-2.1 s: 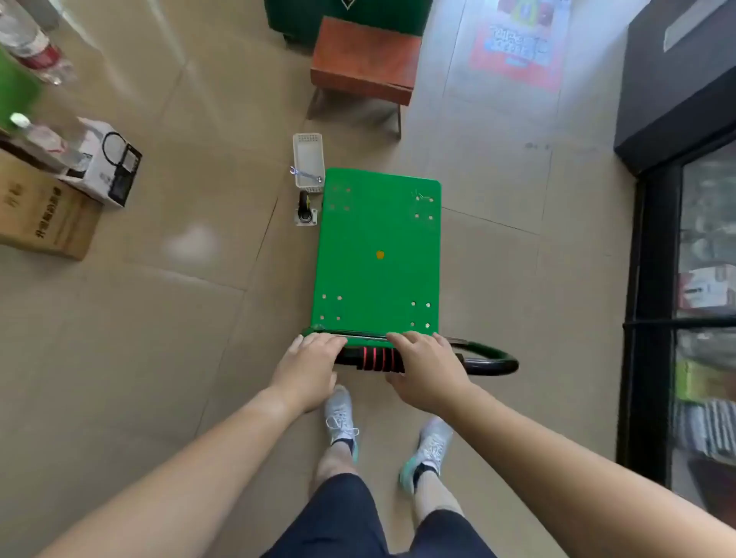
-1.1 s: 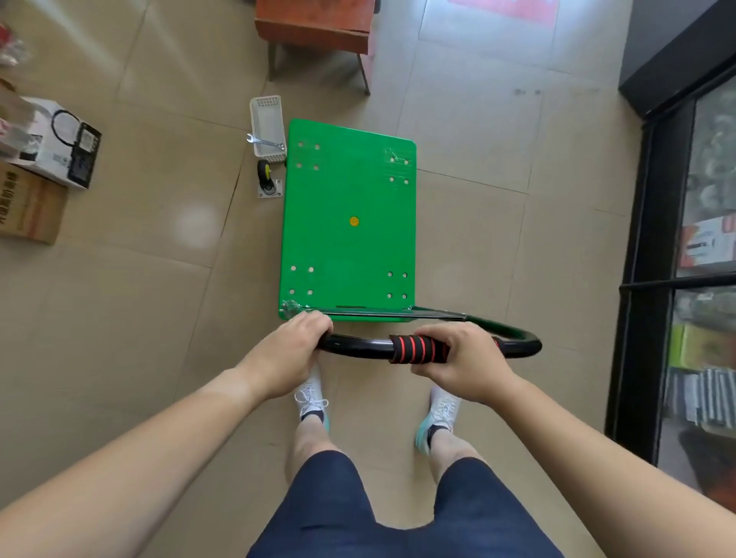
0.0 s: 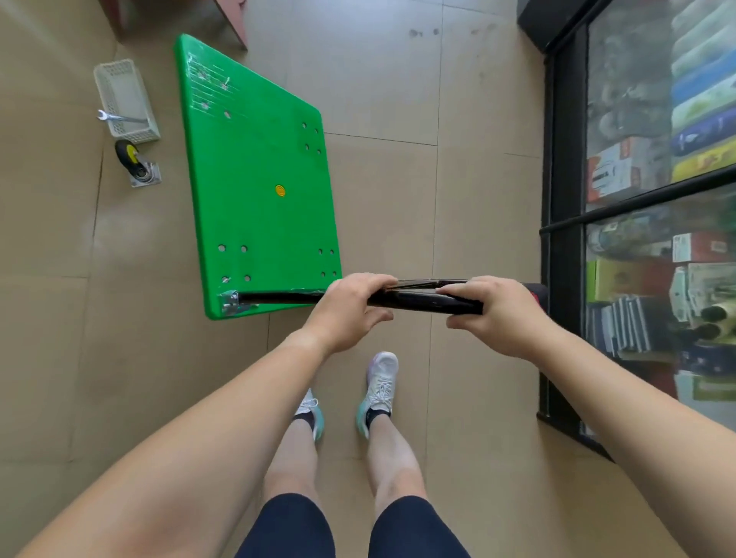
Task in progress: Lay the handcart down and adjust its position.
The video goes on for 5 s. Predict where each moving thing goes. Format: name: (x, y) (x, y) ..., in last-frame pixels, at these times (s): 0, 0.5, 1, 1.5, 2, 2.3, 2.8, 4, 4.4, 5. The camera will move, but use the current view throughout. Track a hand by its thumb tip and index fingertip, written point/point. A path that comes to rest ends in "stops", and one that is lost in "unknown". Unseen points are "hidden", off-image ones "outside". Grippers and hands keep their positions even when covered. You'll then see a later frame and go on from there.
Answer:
green handcart with black handle: (274, 193) (290, 190) (288, 189) (272, 187) (225, 186) (206, 185) (208, 183) (197, 175) stops
left hand: (388, 312)/(391, 280) (422, 287)/(424, 269) (319, 298)/(308, 296) (313, 289)/(311, 281) (286, 286)/(283, 275) (273, 285)/(268, 275) (281, 282)/(273, 269) (266, 268)/(263, 257) unknown
right hand: (447, 320)/(439, 288) (442, 286)/(436, 272) (447, 282)/(439, 274) (421, 289)/(415, 270) (391, 281)/(386, 265) (374, 284)/(370, 269) (352, 285)/(347, 265) (328, 260)/(324, 249) unknown

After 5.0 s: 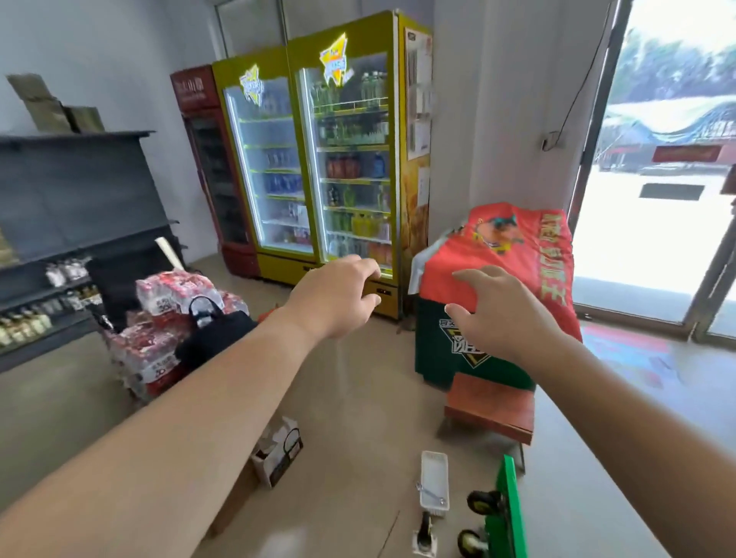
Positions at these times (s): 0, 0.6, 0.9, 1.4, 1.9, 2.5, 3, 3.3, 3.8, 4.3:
green handcart with black handle: (508, 518) (508, 518) (508, 518) (508, 518) (508, 518) (508, 518) (508, 518) (508, 518) (508, 518) outside
left hand: (380, 293)/(379, 272) (380, 231)/(385, 220) (436, 221)/(444, 210) (517, 244)/(533, 242) (550, 286)/(575, 287) (630, 438)/(657, 460) (526, 517)/(529, 538) (487, 520)/(487, 539) (517, 495)/(530, 517) (518, 488)/(508, 490)
right hand: (447, 304)/(452, 271) (411, 237)/(419, 217) (460, 226)/(473, 212) (514, 256)/(538, 249) (537, 293)/(569, 294) (594, 423)/(624, 446) (497, 496)/(491, 518) (466, 503)/(459, 519) (506, 479)/(499, 498) (514, 482)/(516, 498)

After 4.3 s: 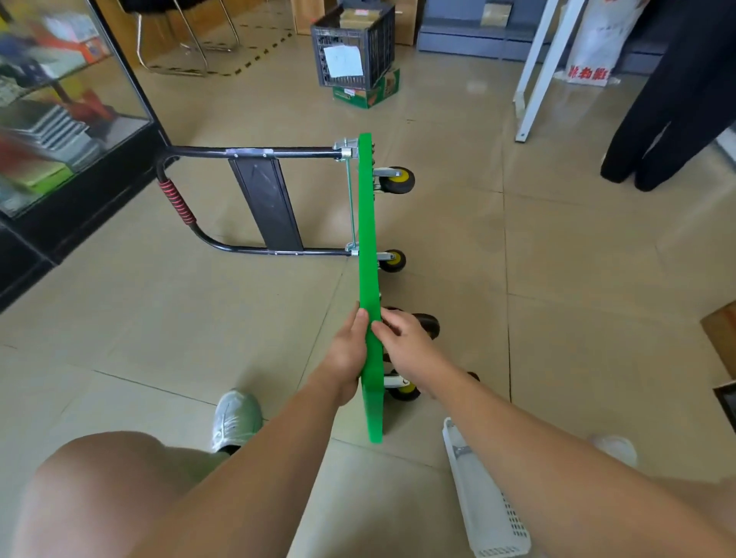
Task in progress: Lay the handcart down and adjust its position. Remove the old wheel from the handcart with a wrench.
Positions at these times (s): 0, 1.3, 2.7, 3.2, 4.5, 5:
green handcart with black handle: (369, 282) (358, 305) (386, 336) (391, 324) (446, 333) (460, 313)
silver open-end wrench: (462, 450) (462, 450) (462, 450) (462, 450) (462, 450) (500, 409)
left hand: (365, 312)/(385, 306) (357, 336)/(360, 308) (381, 368)/(375, 328) (377, 367)/(374, 324) (379, 366)/(375, 319) (381, 364)/(382, 317)
right hand: (373, 319)/(369, 307) (366, 335)/(365, 303) (379, 375)/(381, 337) (383, 375)/(383, 340) (479, 453)/(480, 457) (497, 406)/(488, 407)

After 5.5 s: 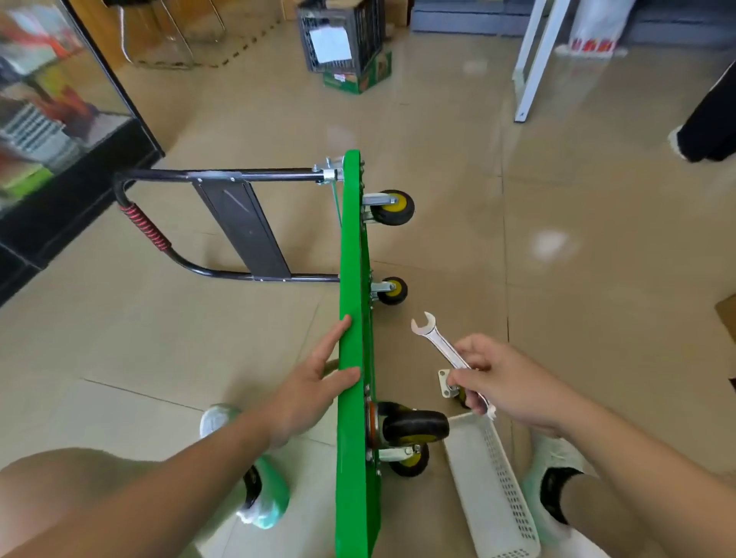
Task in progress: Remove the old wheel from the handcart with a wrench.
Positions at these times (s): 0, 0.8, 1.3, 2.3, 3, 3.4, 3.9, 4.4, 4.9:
green handcart with black handle: (355, 328) (354, 320) (353, 322) (349, 318) (350, 322) (350, 317) stops
silver open-end wrench: (453, 358) (437, 321) (389, 326) (366, 338) (372, 333) (379, 341) (387, 331) (366, 328) (361, 331)
right hand: (450, 375)/(443, 358) (444, 306)/(445, 297) (394, 302)/(392, 301) (367, 303)/(360, 303) (363, 298)/(363, 308) (377, 306)/(374, 312) (391, 301)/(386, 301) (359, 304)/(362, 301) (358, 304)/(357, 306)

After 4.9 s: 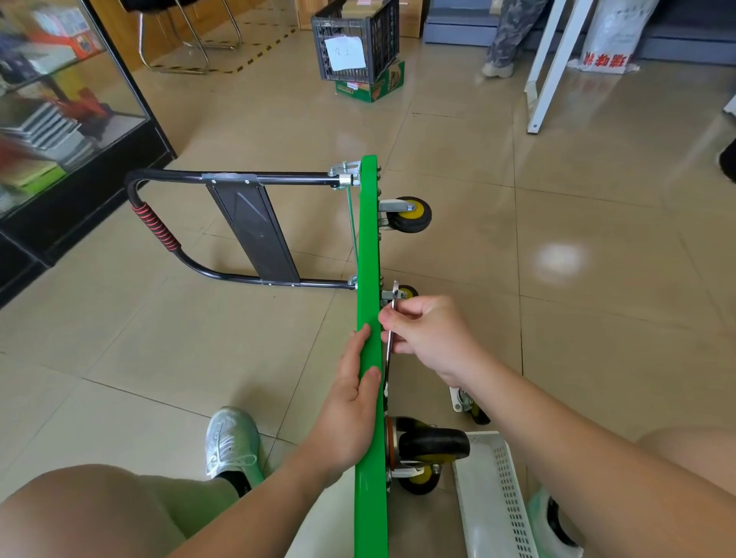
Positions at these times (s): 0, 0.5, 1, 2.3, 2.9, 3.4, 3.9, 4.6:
silver open-end wrench: (390, 342) (389, 348) (397, 349) (390, 350) (402, 360) (405, 343) (390, 351) (395, 354)
right hand: (378, 312)/(377, 314) (377, 321)/(375, 331) (387, 331)/(386, 320) (381, 321)/(376, 326) (396, 349)/(390, 337) (400, 311)/(398, 314) (380, 321)/(378, 326) (389, 339)/(384, 327)

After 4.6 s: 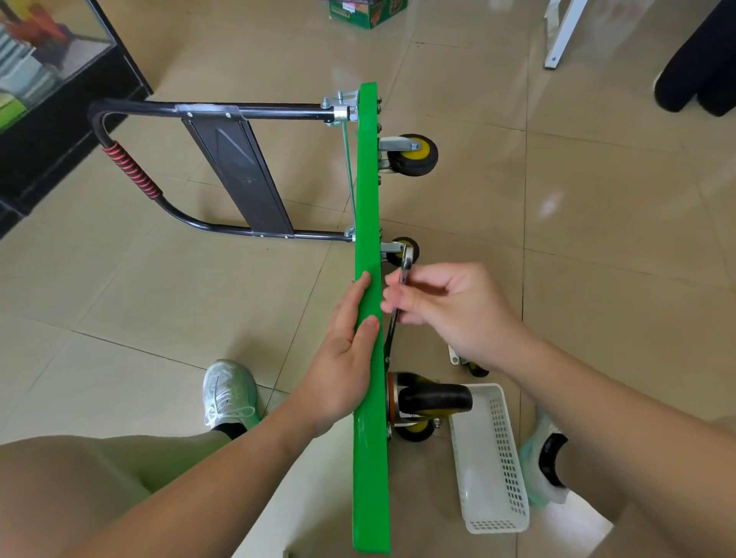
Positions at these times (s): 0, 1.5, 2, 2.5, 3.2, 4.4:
silver open-end wrench: (396, 308) (393, 301) (416, 284) (390, 299) (408, 316) (396, 289)
left hand: (372, 313)/(367, 269) (372, 314)/(371, 270) (371, 311)/(371, 268) (373, 314)/(372, 270) (372, 313)/(369, 270) (374, 297)/(372, 254)
right hand: (389, 291)/(384, 278) (386, 279)/(379, 269) (417, 261)/(411, 248) (383, 269)/(378, 269) (404, 318)/(400, 291) (389, 257)/(383, 258)

